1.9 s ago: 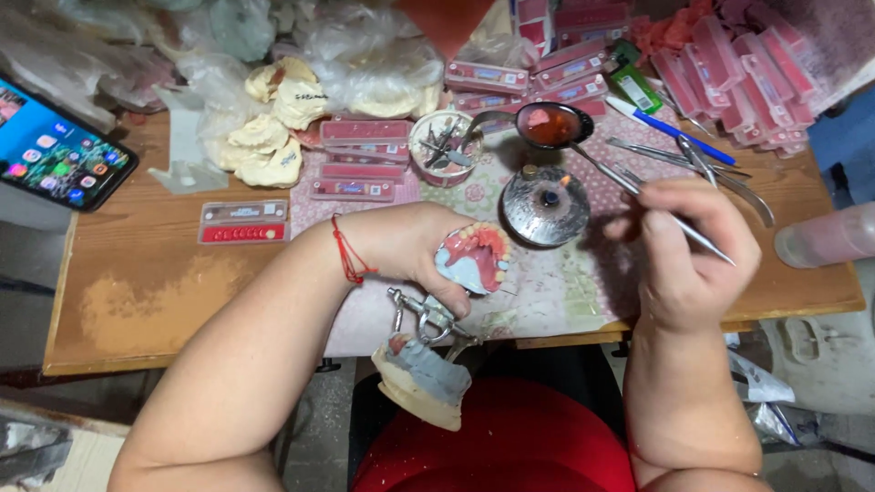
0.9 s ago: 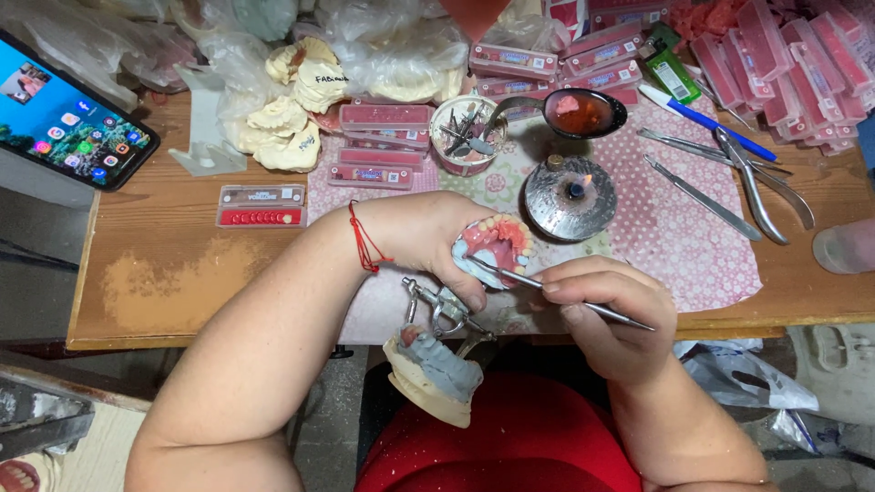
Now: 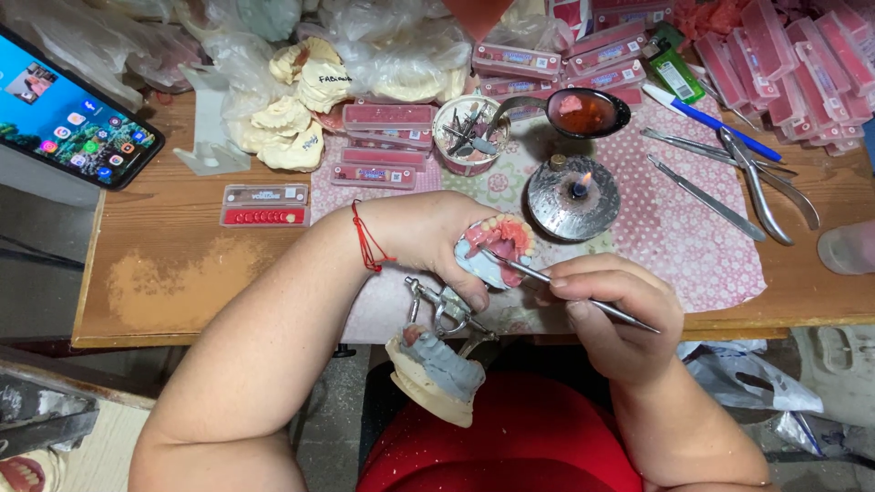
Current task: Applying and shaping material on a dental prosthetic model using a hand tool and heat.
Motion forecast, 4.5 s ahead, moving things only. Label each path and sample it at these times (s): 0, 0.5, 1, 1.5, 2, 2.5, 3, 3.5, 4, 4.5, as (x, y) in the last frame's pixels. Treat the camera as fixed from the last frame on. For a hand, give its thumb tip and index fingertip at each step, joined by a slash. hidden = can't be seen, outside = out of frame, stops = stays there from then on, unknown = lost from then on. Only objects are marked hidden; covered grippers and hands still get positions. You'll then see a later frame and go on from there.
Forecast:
dental models on a metal articulator: (458, 314) (459, 314) (457, 312) (453, 314) (314, 344) (208, 427) (238, 415) (269, 399) (322, 385) (426, 338)
metal wax spatula: (570, 291) (580, 291) (684, 180) (708, 188) (661, 223) (675, 229) stops
left hand: (489, 320)/(509, 273) (492, 320)/(509, 272) (479, 312)/(505, 275) (474, 314)/(500, 269) (343, 332)/(370, 282) (253, 415)/(251, 367) (277, 407)/(280, 346) (301, 398)/(300, 337) (348, 388)/(364, 328) (448, 332)/(473, 271)
right hand: (563, 299)/(553, 291) (565, 293)/(558, 287) (692, 185)/(682, 173) (715, 246)/(714, 196) (676, 236)/(671, 235) (423, 304)/(401, 287) (355, 258)/(349, 248) (372, 271)/(376, 253) (397, 265)/(387, 262) (460, 232)/(454, 217)

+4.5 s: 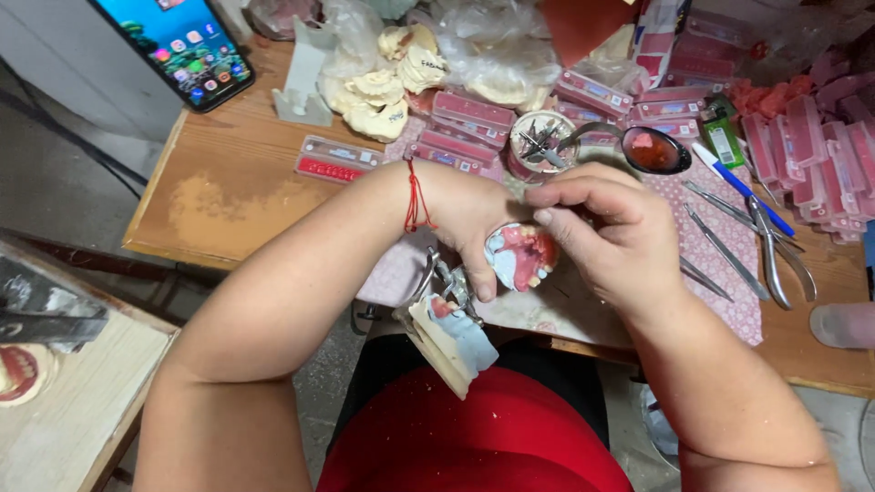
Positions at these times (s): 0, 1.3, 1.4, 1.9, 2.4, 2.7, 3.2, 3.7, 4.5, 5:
dental models on a metal articulator: (468, 303) (453, 301) (454, 301) (453, 300) (456, 299) (457, 299) (459, 298) (461, 304) (461, 306) (475, 269)
left hand: (493, 300)/(519, 255) (478, 291)/(516, 258) (477, 291)/(502, 253) (478, 293)/(508, 256) (482, 293)/(504, 256) (486, 292)/(507, 256) (487, 291)/(506, 257) (491, 293)/(493, 250) (492, 293)/(492, 247) (501, 259)/(538, 214)
right hand: (535, 212)/(534, 198) (495, 235)/(489, 226) (494, 235)/(491, 228) (497, 238)/(490, 227) (504, 233)/(495, 221) (502, 228)/(496, 222) (501, 229)/(496, 222) (503, 232)/(500, 227) (501, 231)/(498, 229) (552, 228)/(558, 144)

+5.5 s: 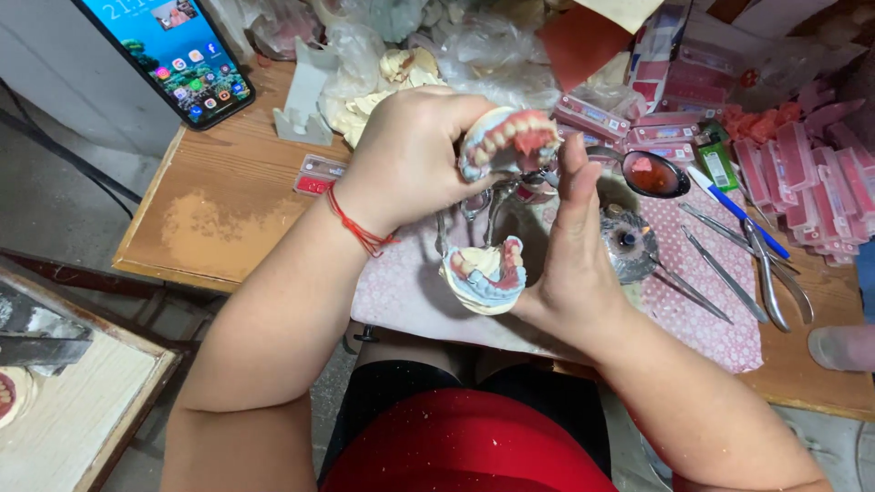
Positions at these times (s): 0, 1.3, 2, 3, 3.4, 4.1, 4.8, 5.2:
dental models on a metal articulator: (492, 212) (532, 263) (530, 266) (531, 272) stops
left hand: (510, 169)/(486, 149) (466, 249)/(498, 217) (497, 270)/(511, 220) (505, 274)/(515, 228) (501, 274)/(514, 228) (486, 268)/(515, 231) (527, 265)/(521, 241) (528, 267)/(511, 243)
right hand: (470, 278)/(592, 173) (517, 342)/(550, 201) (503, 319)/(553, 205) (502, 315)/(545, 214) (499, 315)/(542, 215) (521, 345)/(537, 210) (517, 345)/(536, 213) (519, 346)/(528, 215)

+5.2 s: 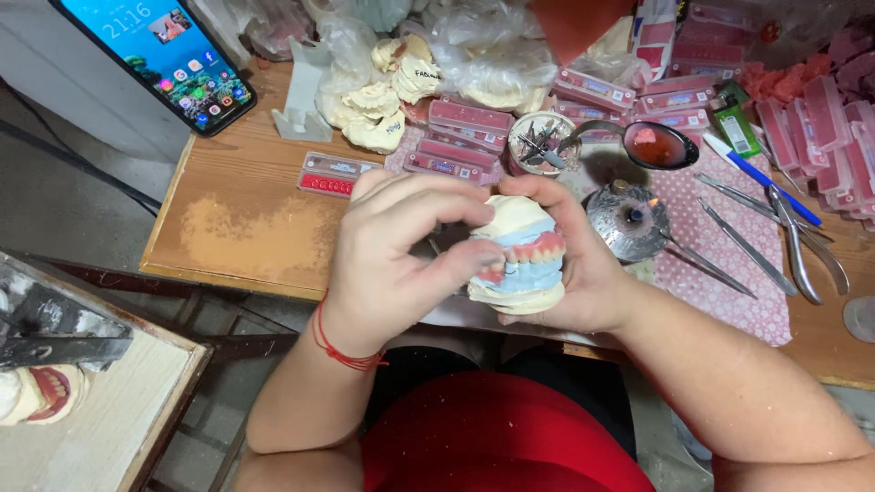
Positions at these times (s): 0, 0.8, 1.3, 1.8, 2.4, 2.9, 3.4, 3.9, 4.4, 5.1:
dental models on a metal articulator: (520, 254) (522, 249) (512, 256) (506, 258) (482, 257) (484, 257) (501, 250) (498, 252) (503, 251) (484, 243)
metal wax spatula: (707, 264) (707, 264) (707, 264) (707, 264) (707, 264) (707, 264) (707, 264) (707, 264) (707, 264) (728, 267)
left hand: (501, 243)/(486, 220) (473, 259)/(470, 246) (482, 282)/(459, 265) (463, 261)/(452, 271) (684, 121)/(648, 114) (668, 128)/(674, 109) (574, 208)/(490, 193) (424, 342)/(408, 311) (509, 321)/(439, 249) (512, 290)/(463, 197)
right hand: (509, 324)/(512, 192) (526, 325)/(508, 188) (510, 328)/(509, 195) (504, 325)/(502, 198) (473, 312)/(479, 205) (475, 314)/(476, 211) (495, 302)/(513, 179) (481, 311)/(513, 197) (477, 339)/(551, 208) (677, 265)/(680, 258)

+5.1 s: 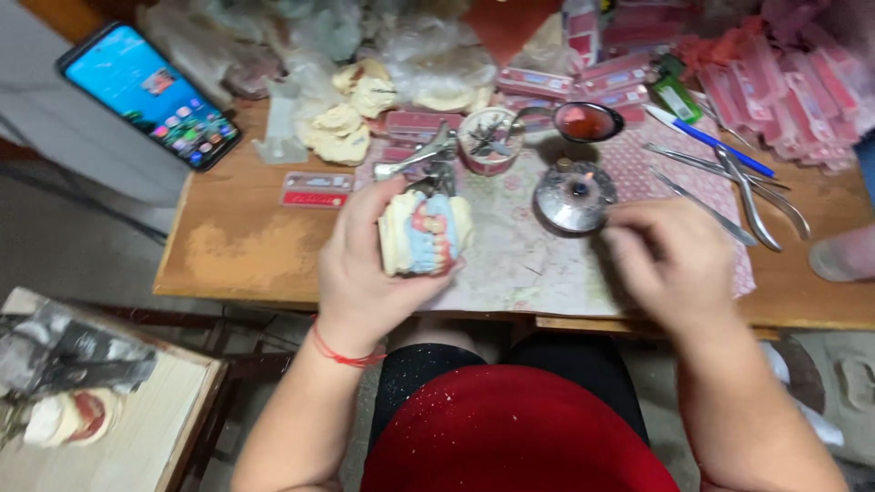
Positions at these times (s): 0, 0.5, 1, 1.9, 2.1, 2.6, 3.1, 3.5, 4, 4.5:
dental models on a metal articulator: (424, 225) (468, 158) (504, 178) (477, 210) stops
metal wax spatula: (677, 227) (691, 227) (683, 198) (652, 198) (644, 197) (643, 197) (672, 150) (680, 153) (654, 184) (642, 204)
left hand: (457, 265)/(396, 187) (501, 215)/(446, 107) (522, 221)/(491, 132) (499, 240)/(455, 177) (494, 236)/(454, 176) (493, 237)/(459, 175) (496, 247)/(450, 177) (491, 243)/(447, 175) (492, 241)/(452, 175) (498, 248)/(459, 176)
right hand: (611, 227)/(613, 221) (703, 243)/(669, 215) (673, 183)/(651, 180) (667, 186)/(635, 187) (665, 187)/(629, 186) (666, 188)/(632, 184) (688, 137)/(666, 138) (709, 139)/(677, 142) (677, 171)/(652, 177) (660, 190)/(632, 197)

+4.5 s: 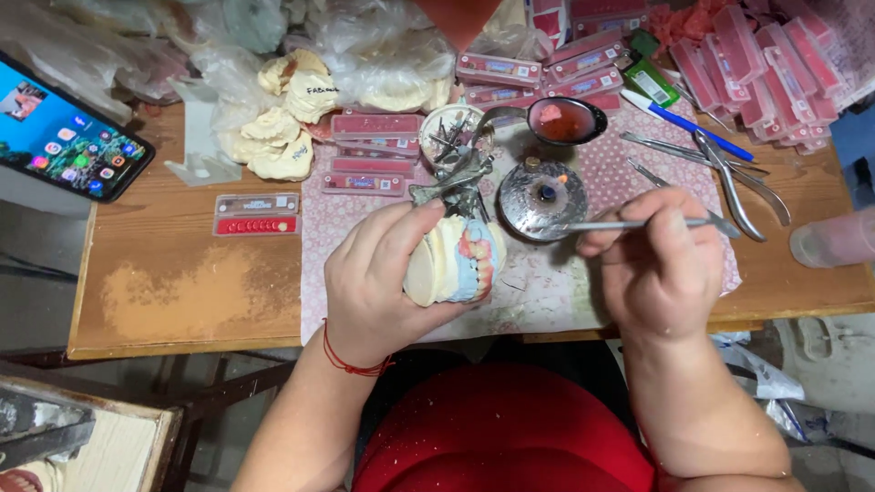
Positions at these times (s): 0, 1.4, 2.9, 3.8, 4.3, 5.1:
dental models on a metal articulator: (453, 253) (447, 253) (443, 250) stops
metal wax spatula: (643, 224) (588, 248) (655, 215) (643, 201) (673, 166) (634, 236)
left hand: (486, 289)/(434, 210) (482, 303)/(429, 212) (487, 293)/(413, 205) stops
right hand: (663, 210)/(630, 215) (612, 249)/(588, 241) (655, 201)/(643, 203) (657, 185)/(636, 192) (696, 152)/(669, 153) (653, 224)/(621, 228)

